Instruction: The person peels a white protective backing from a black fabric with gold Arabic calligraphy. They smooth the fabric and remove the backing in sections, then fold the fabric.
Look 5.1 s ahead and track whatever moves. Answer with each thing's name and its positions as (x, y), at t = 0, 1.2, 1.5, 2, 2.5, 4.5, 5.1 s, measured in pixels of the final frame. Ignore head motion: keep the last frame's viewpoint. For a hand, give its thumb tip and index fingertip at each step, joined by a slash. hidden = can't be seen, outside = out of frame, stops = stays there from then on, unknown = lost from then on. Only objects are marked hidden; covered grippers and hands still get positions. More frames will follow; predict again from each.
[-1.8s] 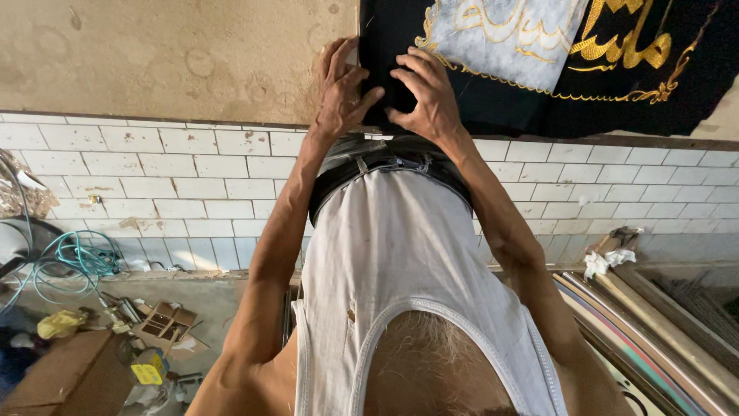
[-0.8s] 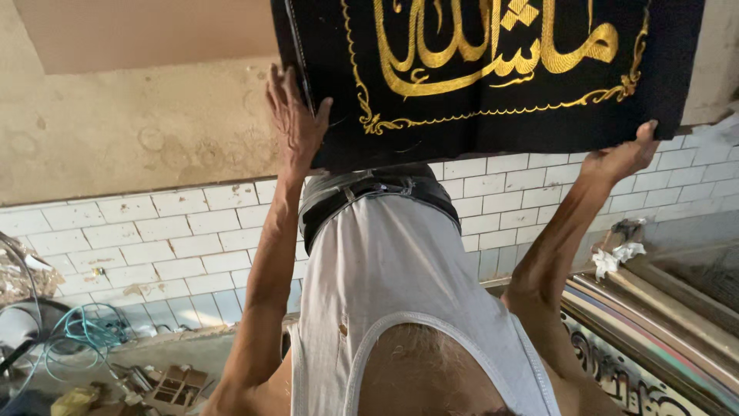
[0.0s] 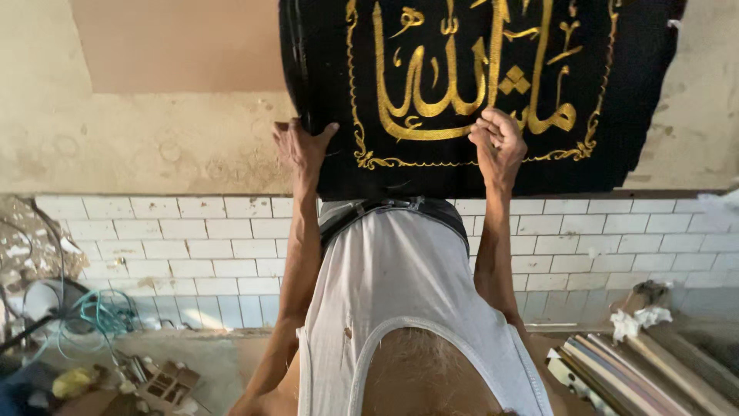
black fabric with gold calligraphy: (473, 81) (487, 61) (483, 59) (485, 68) (459, 102) (546, 43) (546, 33)
white backing sheet: hidden hidden hidden hidden (453, 58) outside outside
left hand: (336, 129)/(296, 123) (357, 116)/(337, 107) (359, 113)/(347, 91) (326, 120)/(342, 90) (393, 84)/(391, 27) (512, 25)/outside outside
right hand: (475, 127)/(486, 111) (352, 104)/(364, 34) (329, 108)/(357, 49) (357, 77)/(362, 61) (517, 58)/(539, 15) outside outside

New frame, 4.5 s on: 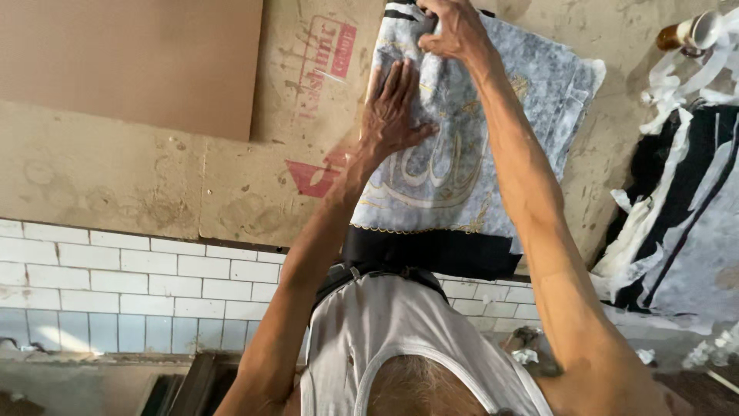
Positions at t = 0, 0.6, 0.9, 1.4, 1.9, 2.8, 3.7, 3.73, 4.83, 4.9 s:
black fabric with gold calligraphy: (462, 150) (462, 145) (478, 151) (478, 153) (478, 154) (471, 152) stops
white backing sheet: (485, 116) (489, 102) (516, 113) (520, 121) (519, 127) (523, 139) (529, 144) (527, 144) stops
left hand: (437, 128)/(414, 62) (433, 96)/(420, 50) (468, 143)/(464, 80) (489, 148)/(473, 86) (489, 150)/(472, 88) (456, 107)/(426, 40) (467, 116)/(447, 55) (466, 117)/(447, 53) stops
right hand: (419, 29)/(424, 9) (479, 27)/(475, 15) (512, 48)/(511, 37) (476, 44)/(471, 17) (445, 60)/(462, 54) (462, 80)/(463, 82) (477, 46)/(484, 27) (470, 48)/(474, 23) (478, 41)/(477, 43) (472, 55)/(477, 42)

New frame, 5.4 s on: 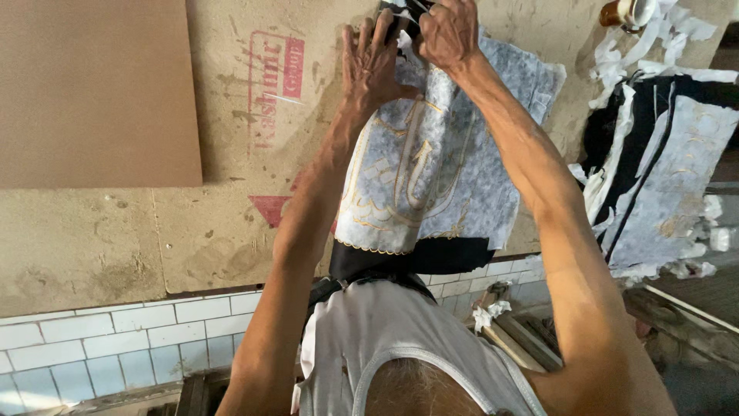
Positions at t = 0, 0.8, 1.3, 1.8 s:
black fabric with gold calligraphy: (439, 144) (442, 153) (416, 149) (423, 150)
left hand: (423, 101)/(401, 14) (396, 100)/(357, 68) (365, 104)/(343, 60) (395, 133)/(383, 68)
right hand: (426, 27)/(430, 23) (503, 100)/(528, 87) (490, 158)/(503, 164) (432, 99)/(447, 70)

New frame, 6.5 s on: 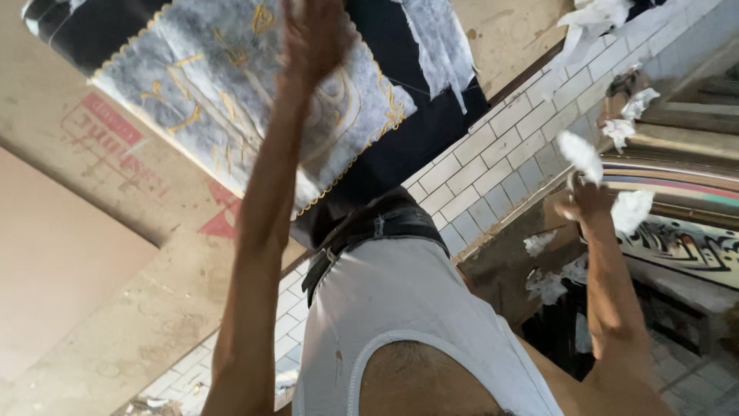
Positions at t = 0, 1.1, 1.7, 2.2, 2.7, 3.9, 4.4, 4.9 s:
black fabric with gold calligraphy: (260, 98) (298, 99) (278, 105) (290, 97) (290, 108) (283, 60) stops
left hand: (368, 44)/outside (408, 135)/(415, 102) (432, 128)/(438, 99) (378, 146)/(369, 97) (383, 77)/(386, 49) (232, 15)/outside outside (211, 19)/outside
right hand: (552, 193)/(563, 186) (443, 49)/(445, 54) unknown

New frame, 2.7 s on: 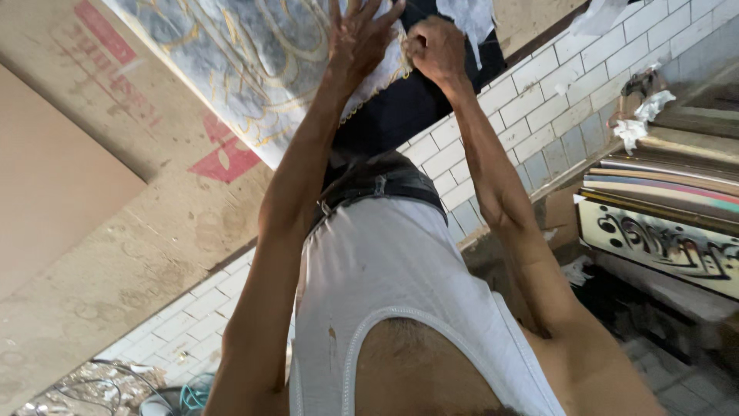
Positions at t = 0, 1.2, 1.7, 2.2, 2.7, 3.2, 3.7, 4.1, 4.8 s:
black fabric with gold calligraphy: (300, 52) outside outside outside (319, 45) (317, 51) (324, 59) (242, 128) (237, 108)
white backing sheet: hidden hidden hidden hidden hidden hidden (432, 14) (432, 14) outside
left hand: (400, 26)/outside outside outside outside (371, 135)/(357, 93) (356, 131)/(346, 98) (352, 25)/(332, 26) (31, 223)/(23, 227) (249, 49)/(212, 13)

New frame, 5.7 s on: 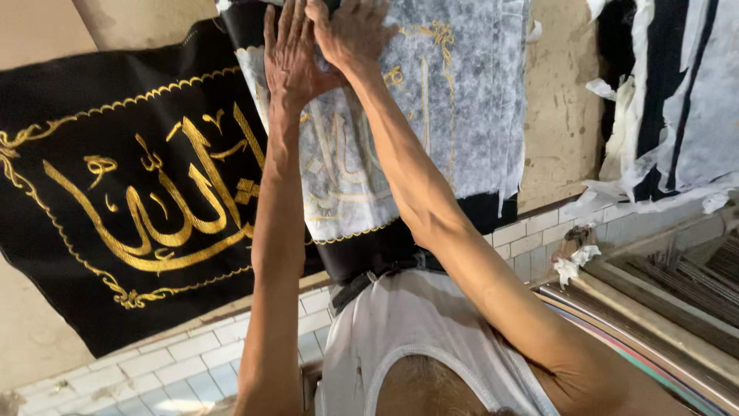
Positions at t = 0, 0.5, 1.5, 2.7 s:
white backing sheet: (468, 98) (477, 73) (498, 66) hidden
left hand: (367, 72)/outside (359, 36)/(351, 9) (330, 21)/(340, 14) (333, 38)/(326, 1)

